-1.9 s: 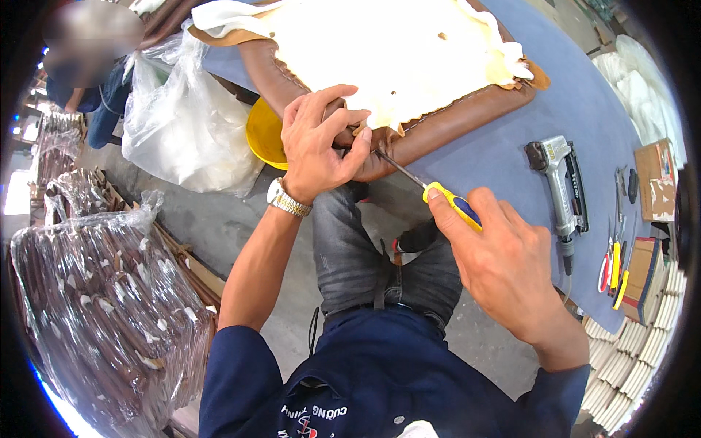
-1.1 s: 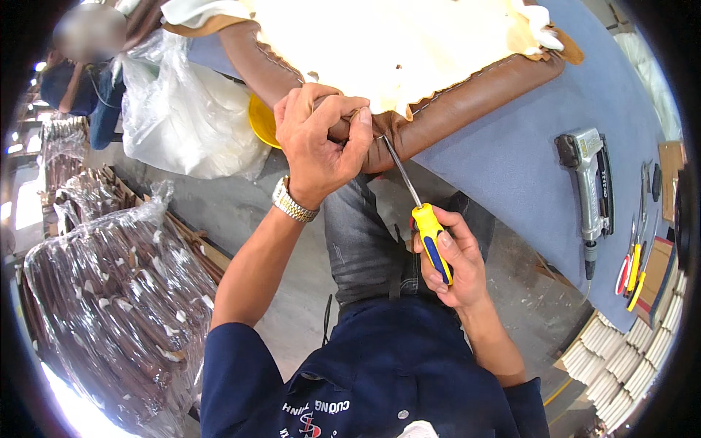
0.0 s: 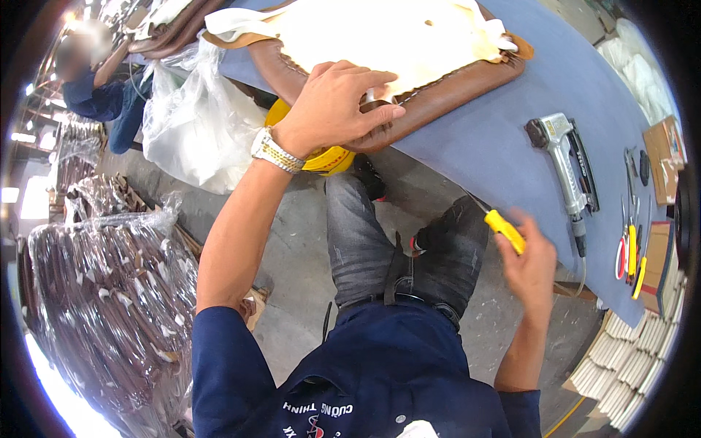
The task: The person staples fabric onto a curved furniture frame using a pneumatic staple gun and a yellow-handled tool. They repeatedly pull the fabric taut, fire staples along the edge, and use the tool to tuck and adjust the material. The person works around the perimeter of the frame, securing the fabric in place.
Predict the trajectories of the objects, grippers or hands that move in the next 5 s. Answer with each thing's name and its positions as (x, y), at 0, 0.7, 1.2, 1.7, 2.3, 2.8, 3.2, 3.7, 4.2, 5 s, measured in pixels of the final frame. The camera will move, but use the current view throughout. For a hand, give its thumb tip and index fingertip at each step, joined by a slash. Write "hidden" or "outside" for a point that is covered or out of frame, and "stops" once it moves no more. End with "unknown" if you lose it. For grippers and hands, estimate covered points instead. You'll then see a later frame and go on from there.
yellow and blue handled screwdriver: (496, 222) (606, 185) stops
silver pneumatic staple gun: (563, 164) (563, 164) (561, 184) (444, 174) (439, 169) (449, 200) (423, 192) (415, 194) (415, 176) (446, 209)
brown leather seat cushion with pale backing: (383, 49) (378, 47) (363, 49) (364, 55) (363, 60) (367, 53) (374, 50) (367, 65) (370, 56) (395, 54)
left hand: (392, 112)/(389, 81) (379, 115)/(358, 109) (388, 110)/(366, 112) (391, 111)/(370, 112) (394, 114)/(376, 112) (378, 124)/(364, 111) (374, 115)/(361, 109) (379, 125)/(367, 121) (379, 118)/(364, 114) (417, 119)/(392, 117)
right hand: (499, 241)/(511, 218) (587, 188)/(594, 173) (543, 207)/(540, 202) (418, 200)/(427, 187) (418, 197)/(422, 179) (424, 227)/(432, 194) (397, 216)/(402, 199) (391, 225)/(406, 184) (394, 209)/(402, 189) (422, 232)/(434, 209)

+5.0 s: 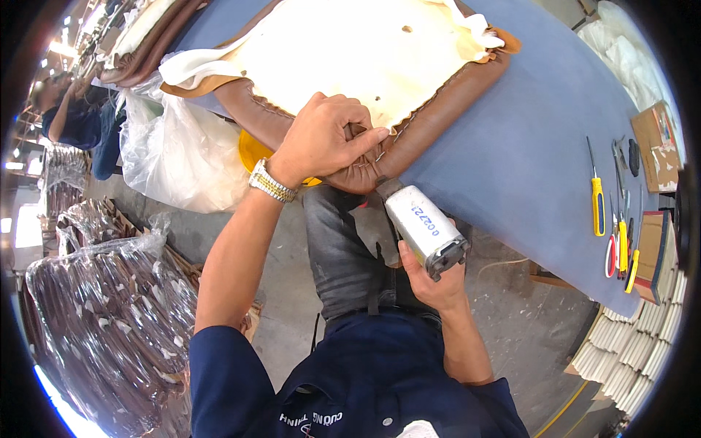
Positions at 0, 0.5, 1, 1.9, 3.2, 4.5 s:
yellow and blue handled screwdriver: (596, 185) (596, 185) (594, 181) (436, 221) (405, 219) (419, 207)
silver pneumatic staple gun: (422, 228) (548, 201) (548, 169) stops
brown leather seat cushion with pale backing: (356, 68) (352, 77) (365, 59) (342, 77) (347, 80) (340, 76)
left hand: (385, 137)/(359, 136) (391, 134)/(368, 137) (379, 123)/(357, 127) (397, 141)/(381, 127) (390, 116)/(368, 122) (409, 129)/(384, 118)
right hand: (399, 252)/(409, 229) (524, 232)/(547, 199) (592, 186)/(600, 186) (464, 255)/(454, 216) (419, 239)/(418, 216) (471, 254)/(439, 211)

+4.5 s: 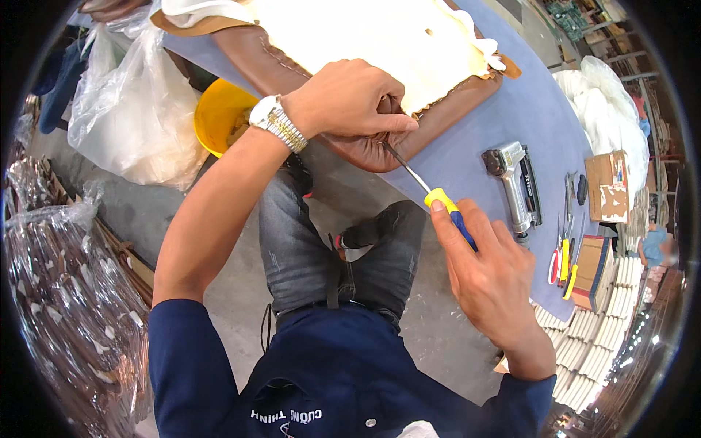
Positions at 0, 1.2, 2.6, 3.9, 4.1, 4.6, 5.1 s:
yellow and blue handled screwdriver: (436, 198) (402, 206) (444, 252) (551, 204) stops
silver pneumatic staple gun: (514, 186) (514, 186) (514, 186) (428, 201) (416, 201) (401, 211) (423, 220)
brown leather seat cushion with pale backing: (356, 55) (368, 55) (392, 34) (359, 46) (359, 46) (362, 56) (377, 44)
left hand: (411, 123)/(384, 107) (415, 105)/(383, 107) (379, 113)/(356, 98) (381, 121)/(362, 110) (378, 121)/(360, 111) (377, 134)/(364, 125) (400, 132)/(384, 116)
right hand: (457, 247)/(439, 205) (400, 235)/(410, 207) (454, 268)/(464, 246) (401, 223)/(412, 198) (385, 223)/(393, 208) (368, 241)/(392, 197) (391, 239)/(400, 223)

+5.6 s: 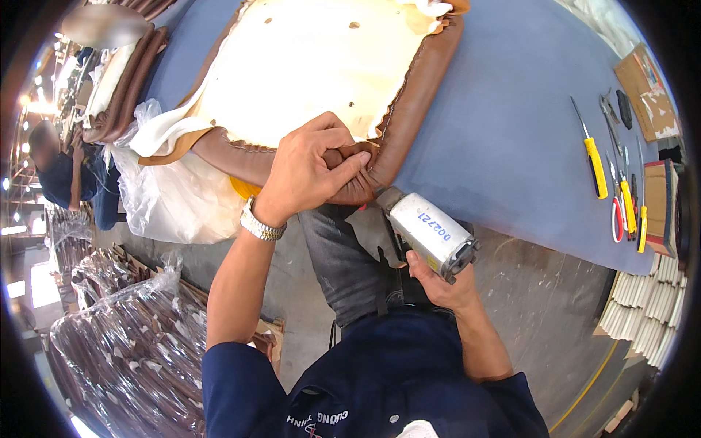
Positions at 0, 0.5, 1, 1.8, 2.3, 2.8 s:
yellow and blue handled screwdriver: (590, 146) (590, 146) (590, 146) (586, 141) (580, 178) (456, 212)
silver pneumatic staple gun: (425, 232) (414, 242) (413, 247) (543, 157) stops
brown leather seat cushion with pale backing: (318, 77) (319, 92) (313, 106) (312, 67) (309, 75) (310, 80)
left hand: (360, 161)/(347, 153) (365, 170)/(354, 163) (373, 169)/(359, 162) (366, 134)/(344, 130) (397, 135)/(366, 113) (413, 118)/(387, 106)
right hand: (404, 261)/(408, 243) (390, 277)/(403, 231) (391, 276)/(408, 223) (580, 147)/(587, 139) (576, 197)/(579, 164) (478, 248)/(457, 207)

